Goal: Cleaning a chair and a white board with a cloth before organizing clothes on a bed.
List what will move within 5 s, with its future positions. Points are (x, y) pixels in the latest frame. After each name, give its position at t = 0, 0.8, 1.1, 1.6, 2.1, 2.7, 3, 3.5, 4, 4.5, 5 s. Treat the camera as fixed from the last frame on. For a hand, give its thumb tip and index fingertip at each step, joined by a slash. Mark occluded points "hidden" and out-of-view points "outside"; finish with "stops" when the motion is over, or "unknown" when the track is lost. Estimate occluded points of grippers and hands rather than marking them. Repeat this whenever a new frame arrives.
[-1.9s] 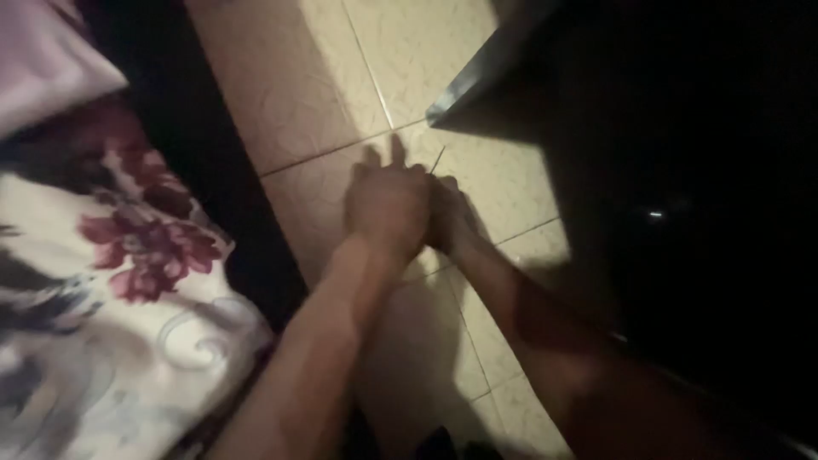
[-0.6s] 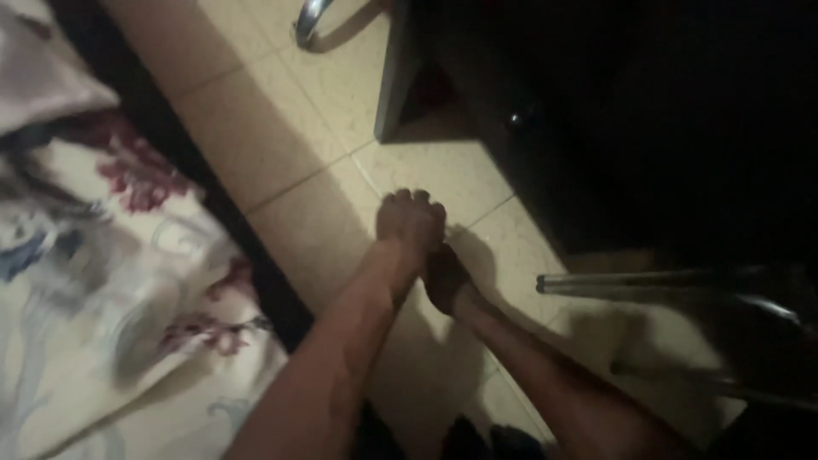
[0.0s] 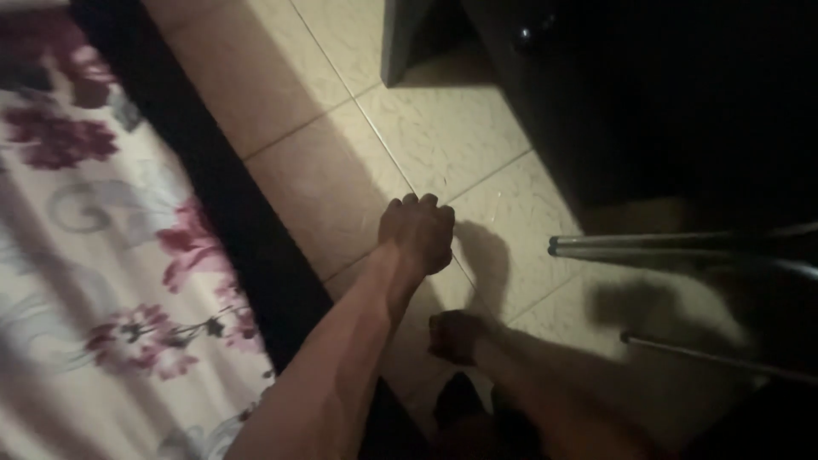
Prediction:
dark desk drawer: hidden hidden outside outside outside (552, 402) (502, 392) (474, 352) stops
small thin white sticks: hidden hidden (452, 271) (624, 436) hidden hidden hidden outside outside outside outside
left hand: (436, 239)/(439, 232) (426, 265)/(427, 253) (440, 323)/(441, 299) outside/(620, 432) outside/(673, 440) outside outside outside outside outside (559, 450)/(553, 440)
right hand: (431, 350)/(440, 335) (422, 280)/(421, 271) (452, 269)/(440, 275) (622, 406)/(605, 413) outside/(662, 428) outside outside outside outside outside outside/(605, 459)

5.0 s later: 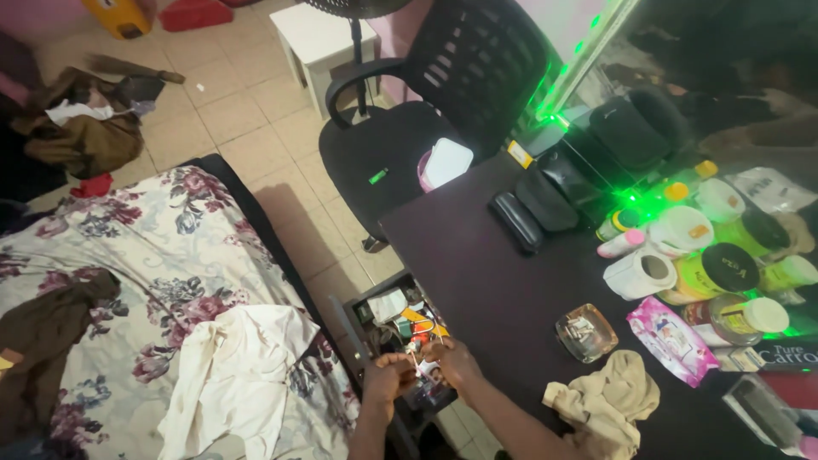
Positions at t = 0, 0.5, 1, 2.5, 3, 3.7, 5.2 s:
dark desk drawer: (390, 339) (390, 339) (390, 339) (399, 329) (408, 325) (406, 316) hidden
small thin white sticks: (419, 365) (436, 346) (429, 347) hidden hidden hidden hidden
left hand: (409, 361)/(408, 359) (403, 360)/(404, 351) (415, 345)/(413, 337) (378, 369)/(379, 367) (389, 364)/(391, 361) (413, 335)/(433, 346) (330, 315)/(331, 314)
right hand: (432, 349)/(423, 352) (439, 339)/(433, 342) (437, 357)/(430, 345) (414, 364)/(406, 359) (418, 369)/(412, 361) (472, 351)/(467, 341) (343, 344)/(347, 335)

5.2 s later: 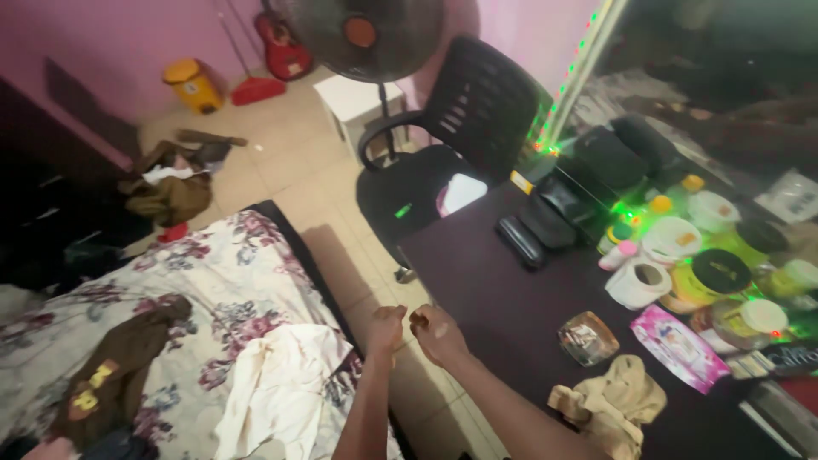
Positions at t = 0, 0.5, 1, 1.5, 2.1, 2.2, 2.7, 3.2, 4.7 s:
beige cloth: (613, 406) (613, 406) hidden hidden hidden hidden hidden hidden (626, 335)
left hand: (402, 307)/(401, 310) (368, 284)/(367, 289) (361, 220)/(355, 227) (383, 186)/(377, 193) (331, 122)/(328, 127) (322, 114)/(319, 120) (315, 75)/(312, 81) (404, 51)/(404, 55) (571, 131)/(571, 139)
right hand: (415, 323)/(417, 319) (377, 286)/(376, 282) (375, 214)/(375, 211) (396, 185)/(395, 184) (339, 125)/(342, 125) (332, 118)/(336, 118) (343, 90)/(343, 90) (423, 56)/(425, 57) (610, 213)/(655, 230)

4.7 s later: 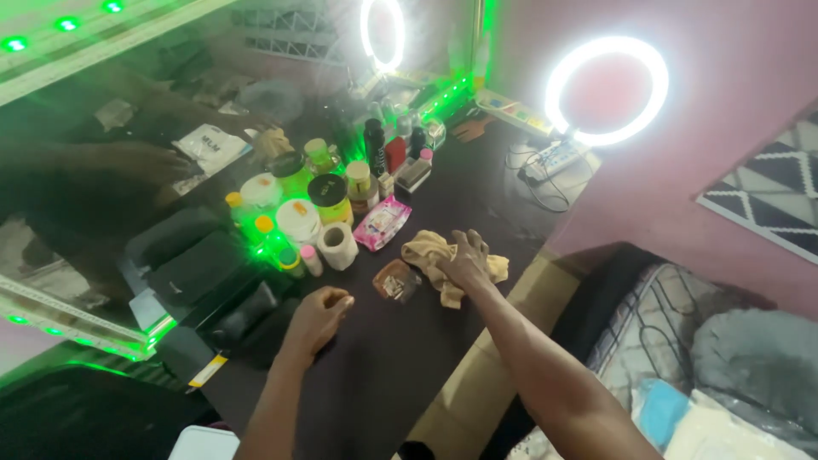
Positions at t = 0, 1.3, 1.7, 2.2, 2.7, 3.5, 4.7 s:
beige cloth: (450, 263) (94, 427) outside outside outside outside (266, 379)
green lighter: outside outside outside outside outside outside (413, 274)
left hand: (350, 299)/(348, 300) (12, 424)/(104, 373) outside outside outside outside (248, 348)/(265, 338)
right hand: (437, 264)/(455, 231) (96, 452)/(83, 406) outside outside outside outside (415, 271)/(421, 263)

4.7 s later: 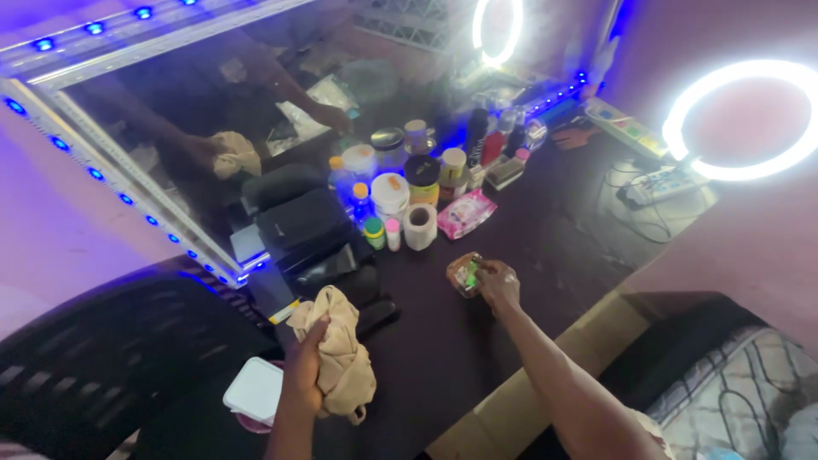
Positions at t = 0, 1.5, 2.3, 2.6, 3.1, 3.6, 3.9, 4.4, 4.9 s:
beige cloth: (337, 351) outside (156, 441) (166, 441) outside (113, 419) outside outside outside
green lighter: (472, 275) (325, 365) hidden hidden hidden hidden hidden hidden hidden
pink bowl with white lidded container: (257, 392) (257, 392) (241, 392) (224, 427) outside outside outside outside outside
left hand: (326, 320)/(337, 313) outside (237, 450)/(219, 441) (219, 459)/outside outside outside outside outside outside
right hand: (476, 272)/(481, 265) outside (161, 436)/(154, 406) (174, 435)/(174, 417) outside (136, 431)/(100, 414) outside outside outside

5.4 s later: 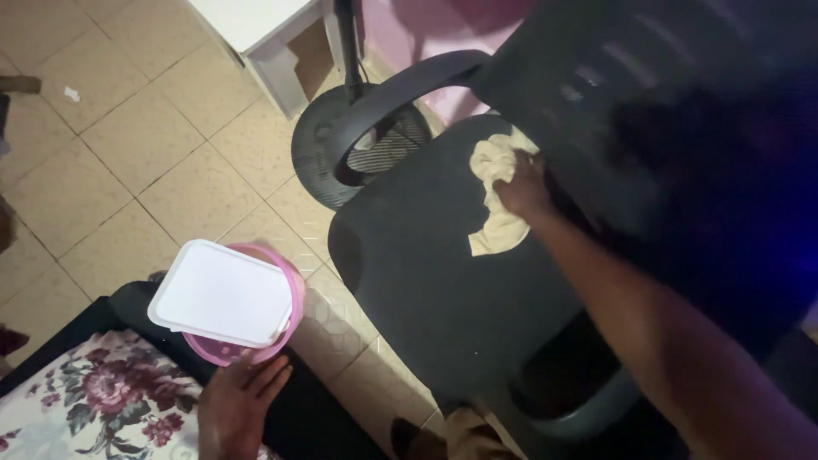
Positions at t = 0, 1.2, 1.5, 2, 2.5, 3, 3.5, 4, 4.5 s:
beige cloth: (501, 189) (404, 235) (425, 335) (477, 222) (472, 218) (417, 328) (511, 166) (360, 375) (511, 156)
pink bowl with white lidded container: (230, 299) (274, 292) (277, 296) (285, 292) (285, 294) (267, 288) (234, 302) (238, 298) (236, 313)
black mesh office chair: (467, 249) (489, 246) (484, 238) (481, 232) (492, 231) (477, 228) (475, 240) (478, 237) (484, 251)
left hand: (224, 366)/(249, 354) (270, 352)/(283, 343) (261, 362)/(286, 349) (291, 348)/(296, 337) (275, 356)/(292, 343) (261, 350)/(284, 341) (239, 370)/(252, 358) (241, 358)/(259, 352) (237, 370)/(250, 362)
right hand: (489, 179)/(509, 140) (384, 248)/(392, 239) (425, 363)/(396, 345) (481, 273)/(487, 244) (483, 241)/(478, 212) (449, 357)/(424, 342) (494, 202)/(503, 151) (361, 396)/(338, 370) (482, 175)/(505, 138)

